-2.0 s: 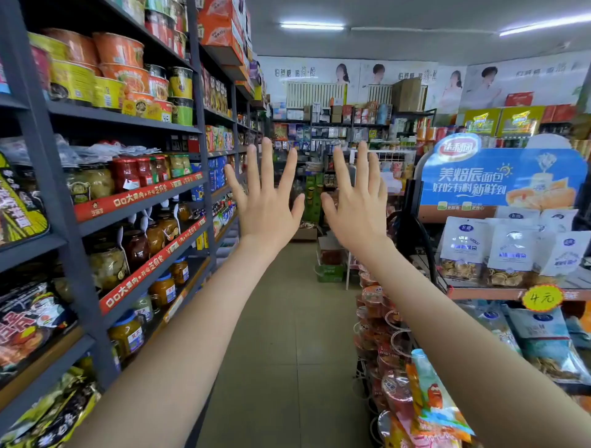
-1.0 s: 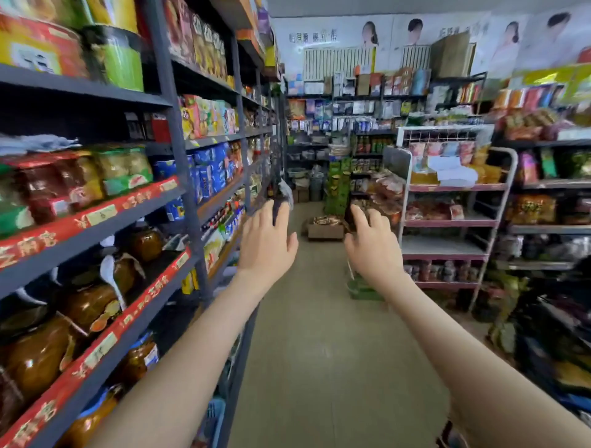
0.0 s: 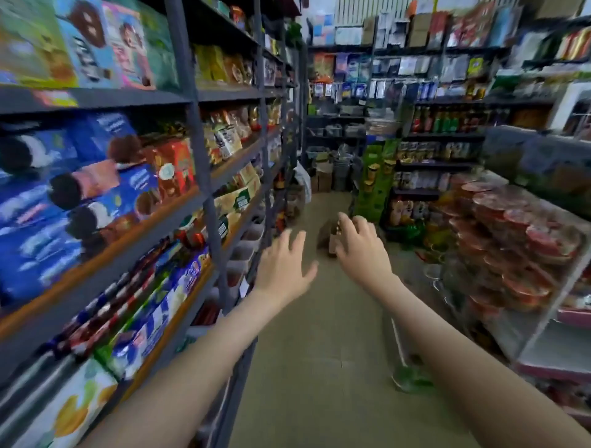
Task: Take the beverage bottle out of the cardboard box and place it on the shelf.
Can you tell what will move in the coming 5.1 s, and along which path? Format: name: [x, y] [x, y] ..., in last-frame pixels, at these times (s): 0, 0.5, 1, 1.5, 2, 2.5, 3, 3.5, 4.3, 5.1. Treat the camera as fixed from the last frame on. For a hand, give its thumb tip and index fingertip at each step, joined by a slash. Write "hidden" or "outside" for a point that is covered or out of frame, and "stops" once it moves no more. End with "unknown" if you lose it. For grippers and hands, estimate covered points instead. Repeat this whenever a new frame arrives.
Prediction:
gold and red drink bottle: hidden hidden hidden hidden hidden hidden hidden [386, 187] [365, 230] [370, 227]
left hand: [313, 258]/[299, 228] [338, 185]/[334, 174] [357, 159]/[353, 152] [387, 151]/[387, 146] [427, 152]/[428, 147] [431, 160]/[429, 157] [402, 167]/[396, 166] [390, 190]/[383, 192] [381, 233]/[373, 236] [369, 225]/[367, 229]
right hand: [342, 242]/[344, 213] [360, 188]/[360, 174] [366, 161]/[368, 152] [389, 157]/[392, 152] [431, 152]/[435, 146] [434, 158]/[432, 153] [409, 164]/[402, 161] [393, 186]/[384, 185] [376, 234]/[366, 229] [370, 222]/[365, 225]

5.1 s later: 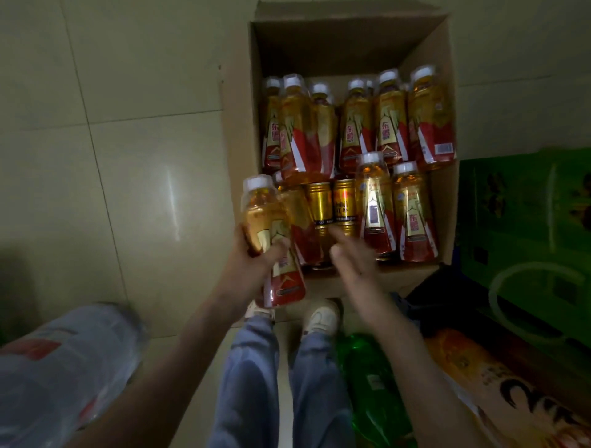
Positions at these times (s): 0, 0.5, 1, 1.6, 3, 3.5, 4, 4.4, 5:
gold and red drink bottle: [273, 242] [256, 261] hidden hidden hidden hidden hidden hidden hidden
left hand: [287, 242]/[265, 223] [270, 261]/[249, 236] unknown
right hand: [319, 246]/[329, 219] [351, 245]/[385, 191] unknown

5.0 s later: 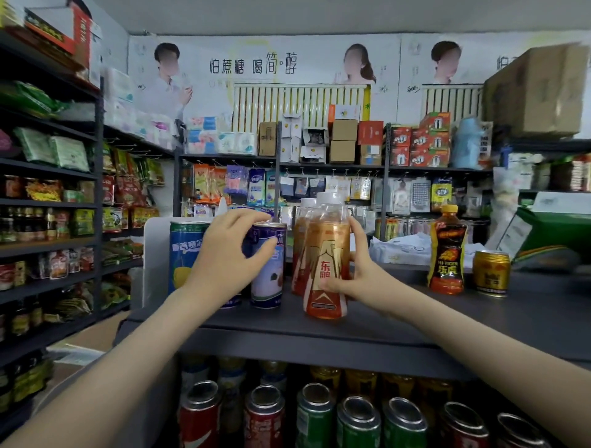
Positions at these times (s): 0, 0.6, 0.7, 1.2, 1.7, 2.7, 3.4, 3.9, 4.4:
gold and red drink bottle: [327, 257] [308, 253] [308, 253] [305, 253] [289, 295] hidden hidden hidden hidden
left hand: [275, 235]/[269, 215] [277, 262]/[274, 217] [274, 270]/[273, 226] [271, 269]/[272, 225] outside outside outside outside outside
right hand: [321, 284]/[346, 216] [301, 277]/[336, 218] [304, 277]/[335, 220] [302, 280]/[332, 225] outside/[159, 418] outside outside outside outside

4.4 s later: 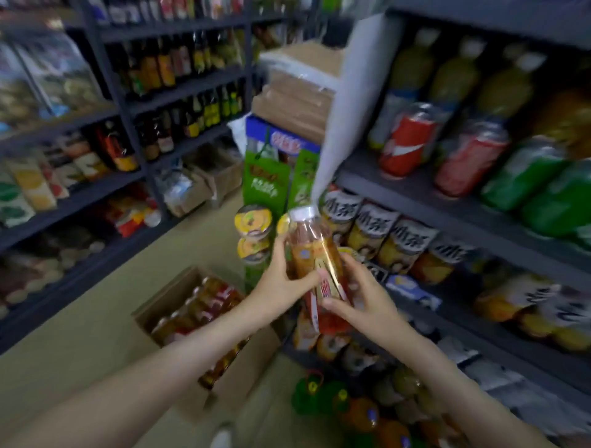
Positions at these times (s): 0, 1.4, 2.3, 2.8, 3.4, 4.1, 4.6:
gold and red drink bottle: [319, 270] outside outside stops
gold and red drink bottle: [200, 361] [200, 361] [200, 361] [200, 361] [198, 360] [176, 365] [156, 371]
left hand: [328, 268]/[303, 229] outside [348, 235]/[335, 198] [140, 360]/[126, 344] [176, 381]/[169, 372] [177, 354]/[155, 360] [158, 357]/[131, 363]
right hand: [317, 294]/[333, 245] outside [365, 209]/[377, 151] [188, 310]/[174, 280] [197, 370]/[191, 349] [167, 369]/[169, 343] [173, 349]/[167, 322]

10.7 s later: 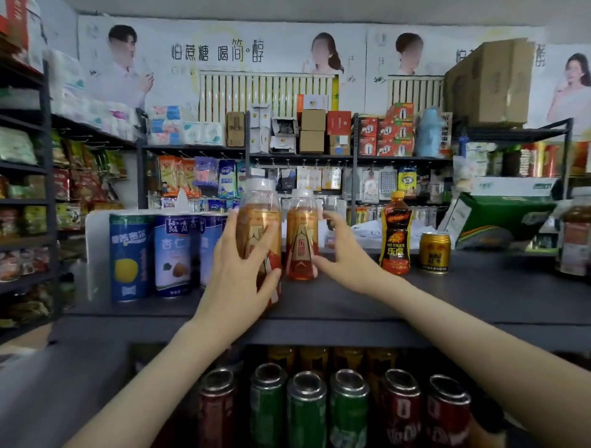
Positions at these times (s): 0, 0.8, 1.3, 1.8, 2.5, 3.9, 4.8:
left hand: [281, 266]/[278, 218] outside unknown
right hand: [310, 255]/[318, 210] outside outside outside outside outside unknown

